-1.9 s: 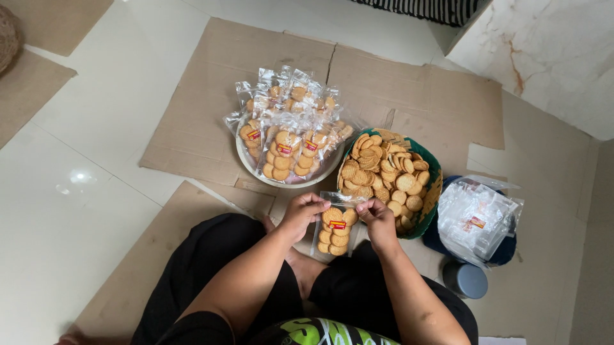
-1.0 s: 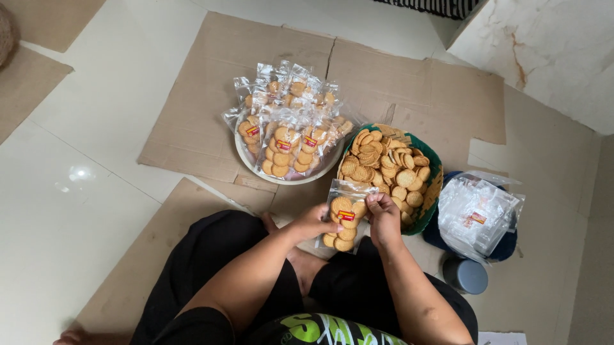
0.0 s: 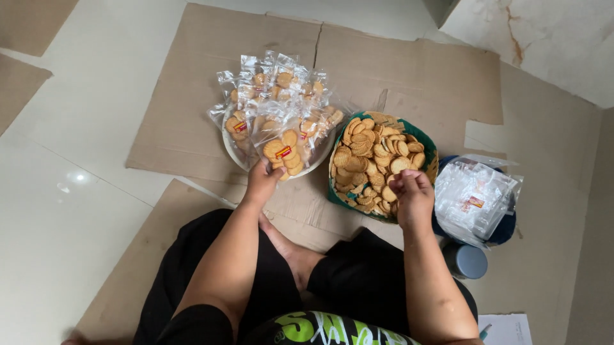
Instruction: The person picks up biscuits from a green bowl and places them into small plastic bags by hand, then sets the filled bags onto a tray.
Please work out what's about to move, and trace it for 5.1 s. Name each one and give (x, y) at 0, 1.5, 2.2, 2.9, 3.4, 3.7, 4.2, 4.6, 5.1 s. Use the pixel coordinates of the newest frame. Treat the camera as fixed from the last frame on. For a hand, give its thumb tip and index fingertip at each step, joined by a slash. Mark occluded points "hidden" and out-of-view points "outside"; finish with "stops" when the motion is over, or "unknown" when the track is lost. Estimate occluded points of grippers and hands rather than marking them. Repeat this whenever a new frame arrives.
clear bag full of biscuits: (281, 149) (292, 142) stops
clear plastic bag with red label: hidden (465, 200) (398, 163) (308, 230) (305, 236) (303, 245) (316, 238) (317, 233) (308, 216)
left hand: (286, 168)/(282, 163) (262, 207)/(258, 188) (300, 222)/(312, 217) (279, 171)/(334, 168) (298, 186)/(330, 184) (315, 204)/(335, 198) (326, 229)/(336, 208) (325, 213)/(333, 204) (297, 193)/(326, 188)
right hand: (409, 169)/(406, 172) (428, 213)/(458, 193) (434, 186)/(428, 174) (335, 217)/(338, 214) (338, 210)/(341, 189) (320, 238)/(326, 228) (340, 237)/(346, 231) (340, 230)/(343, 222) (381, 195)/(392, 193)

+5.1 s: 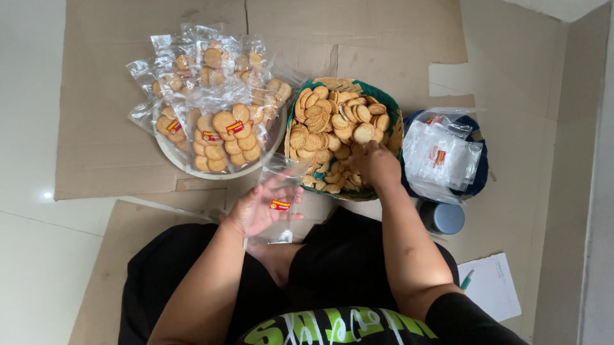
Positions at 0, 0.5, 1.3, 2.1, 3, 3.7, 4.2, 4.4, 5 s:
clear plastic bag with red label: (277, 205) (280, 209) (283, 209) (289, 218) (286, 214) (287, 212) (292, 160) (286, 162) (279, 164)
round golden biscuit: hidden hidden hidden (315, 175) (297, 208) (296, 209) (298, 163) (288, 168) (289, 166)
round golden biscuit: hidden hidden hidden hidden hidden (317, 182) (327, 162) (312, 170) (311, 171)
left hand: (258, 185)/(292, 169) (261, 187)/(302, 180) (263, 187)/(306, 184) (274, 193)/(316, 195) (268, 180)/(314, 188) (271, 177)/(312, 191) (245, 178)/(282, 163) (290, 186)/(273, 161) (284, 175)/(279, 175)
right hand: (356, 160)/(367, 155) (371, 162)/(371, 158) (367, 164)/(368, 160) (327, 180)/(326, 171) (360, 142)/(363, 133) (317, 177)/(317, 169) (320, 167)/(323, 149) (316, 179)/(311, 157) (309, 181)/(313, 157)

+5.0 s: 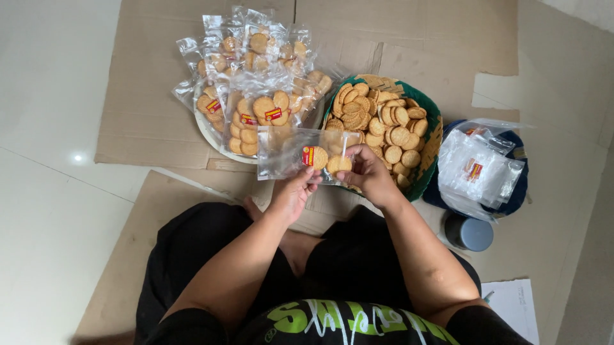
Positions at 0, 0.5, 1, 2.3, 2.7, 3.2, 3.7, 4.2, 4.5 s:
clear plastic bag with red label: (307, 155) (302, 149) (300, 151) (307, 146) (311, 149) (329, 186) (334, 184) (343, 179) (342, 156)
round golden biscuit: (317, 158) (311, 152) (311, 153) (315, 143) (311, 144) (329, 178) (329, 183) (322, 195) (310, 160)
round golden biscuit: (339, 166) (327, 170) (325, 172) (320, 161) (317, 161) (343, 190) (343, 190) (338, 203) (317, 177)
left hand: (310, 167)/(305, 167) (314, 166)/(311, 166) (305, 158)/(307, 164) (297, 154)/(313, 160) (295, 158)/(312, 156) (318, 162)/(329, 164) (344, 184)/(343, 177) (334, 194)/(335, 188) (309, 165)/(311, 161)
right hand: (335, 176)/(342, 152) (336, 178)/(335, 163) (333, 181)/(334, 165) (332, 179)/(337, 161) (335, 180)/(332, 156) (363, 188)/(357, 182) (355, 171)/(361, 174) (369, 157)/(373, 162) (378, 142)/(375, 154)

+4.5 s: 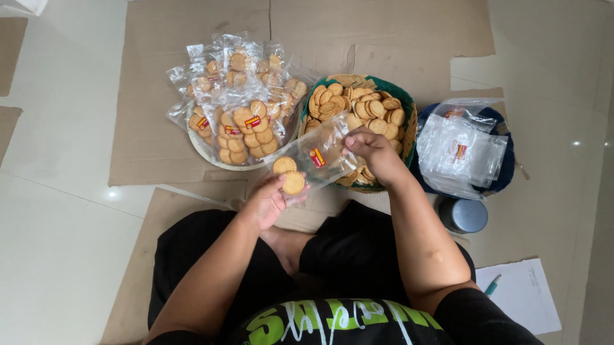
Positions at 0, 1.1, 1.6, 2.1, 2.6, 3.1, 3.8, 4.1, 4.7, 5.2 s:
clear plastic bag with red label: (315, 159) (307, 173) (287, 151) (293, 154) (290, 153) (297, 159) (301, 166) (300, 163) (295, 167) (301, 175)
round golden biscuit: (284, 167) (277, 173) (257, 163) (264, 166) (260, 163) (266, 167) (271, 169) (270, 169) (266, 170) (272, 174)
round golden biscuit: (293, 182) (283, 184) (269, 175) (275, 177) (271, 176) (276, 181) (278, 184) (277, 183) (273, 184) (277, 191)
round golden biscuit: hidden hidden hidden hidden (373, 145) (349, 133) (337, 147) (300, 170) (293, 173) (298, 182)
left hand: (285, 172)/(288, 168) (283, 181)/(284, 174) (261, 167)/(262, 163) (267, 169)/(269, 165) (264, 168)/(265, 164) (269, 172)/(271, 168) (274, 175)/(276, 171) (272, 174)/(272, 171) (273, 175)/(270, 170) (288, 185)/(283, 163)
right hand: (345, 141)/(346, 154) (331, 167)/(326, 168) (374, 140)/(380, 139) (377, 148)/(394, 140) (384, 146)/(381, 137) (357, 135)/(362, 124) (346, 143)/(348, 138) (344, 141)/(345, 140) (329, 167)/(334, 155) (312, 196)/(312, 174)

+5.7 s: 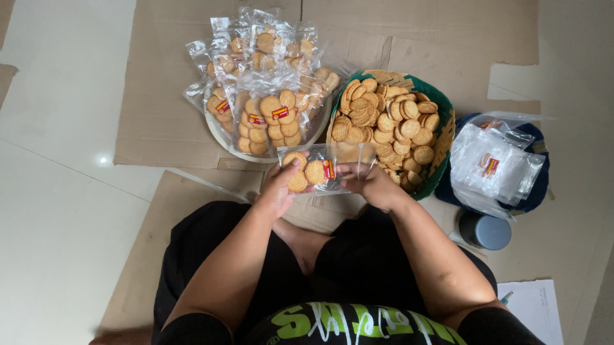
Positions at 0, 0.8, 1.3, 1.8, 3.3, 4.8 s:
clear plastic bag with red label: (326, 169) (331, 165) (326, 167) (298, 140) (301, 144) (314, 156)
round golden biscuit: (294, 162) (299, 164) (293, 165) (264, 153) (268, 157) (280, 160)
round golden biscuit: (296, 180) (304, 182) (302, 185) (279, 169) (283, 172) (290, 178)
round golden biscuit: (317, 172) (318, 164) (309, 163) (278, 146) (283, 150) (295, 157)
left hand: (298, 158)/(305, 151) (320, 184)/(314, 163) (309, 169)/(309, 168) (274, 149)/(280, 149) (279, 152)/(286, 152) (290, 160)/(295, 160)
right hand: (338, 186)/(336, 172) (334, 187)/(336, 162) (333, 186)/(332, 167) (393, 139)/(399, 140) (380, 159)/(392, 145) (379, 138)/(389, 129)

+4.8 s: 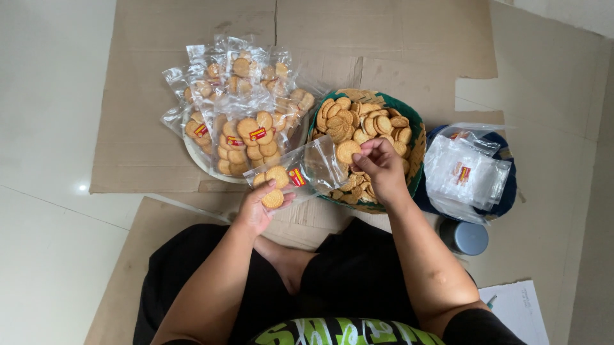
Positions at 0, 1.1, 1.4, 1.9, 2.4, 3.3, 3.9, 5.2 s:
clear plastic bag with red label: (296, 174) (305, 185) (307, 186) (307, 190) (271, 160) (284, 168) (288, 171) (299, 187)
round golden biscuit: (262, 180) (272, 184) (272, 185) (274, 186) (239, 175) (249, 177) (253, 178) (264, 184)
round golden biscuit: (272, 197) (279, 201) (280, 202) (279, 204) (255, 191) (262, 194) (264, 194) (270, 202)
round golden biscuit: (277, 176) (289, 182) (289, 183) (291, 185) (253, 166) (265, 171) (269, 171) (282, 181)
round golden biscuit: (348, 151) (313, 190) (307, 195) (296, 200) (266, 179) (275, 185) (278, 187) (286, 198)
round golden biscuit: hidden hidden hidden hidden hidden (357, 158) (359, 155) (321, 189)
left hand: (272, 180)/(277, 180) (286, 185)/(288, 184) (288, 186)/(288, 185) (291, 190)/(290, 185) (253, 173)/(254, 169) (263, 173)/(264, 173) (267, 176)/(267, 175) (283, 187)/(280, 182)
right hand: (355, 154)/(363, 145) (324, 203)/(320, 178) (325, 204)/(317, 185) (331, 213)/(318, 192) (365, 162)/(369, 159) (366, 160)/(365, 158) (367, 153)/(364, 148) (342, 192)/(335, 187)

